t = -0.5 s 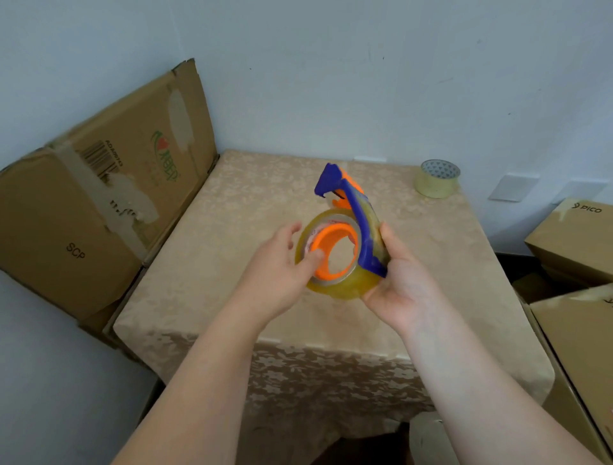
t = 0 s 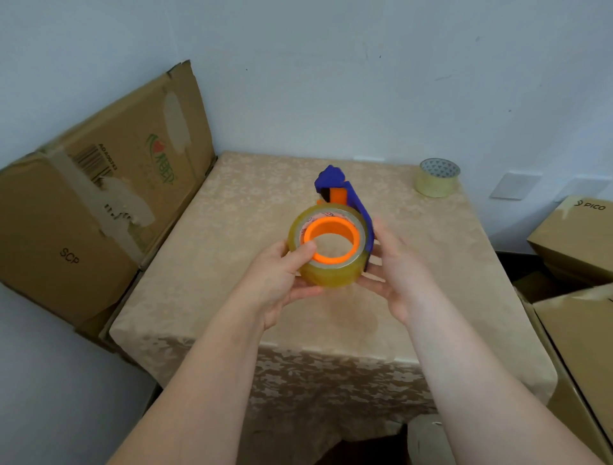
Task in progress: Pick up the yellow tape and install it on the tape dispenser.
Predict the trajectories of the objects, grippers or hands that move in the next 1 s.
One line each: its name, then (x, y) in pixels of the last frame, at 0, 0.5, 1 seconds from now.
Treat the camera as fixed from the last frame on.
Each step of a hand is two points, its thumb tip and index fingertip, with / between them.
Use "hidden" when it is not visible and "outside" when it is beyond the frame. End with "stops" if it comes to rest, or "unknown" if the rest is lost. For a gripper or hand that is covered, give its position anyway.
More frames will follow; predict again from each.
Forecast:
blue and orange tape dispenser: (342, 213) (357, 202) (353, 213)
yellow tape roll: (329, 245) (346, 228) (343, 239)
left hand: (316, 241)/(320, 239) (337, 222)/(324, 222) (328, 229)/(325, 229)
right hand: (364, 217)/(351, 230) (361, 234)/(365, 220) (366, 245)/(362, 233)

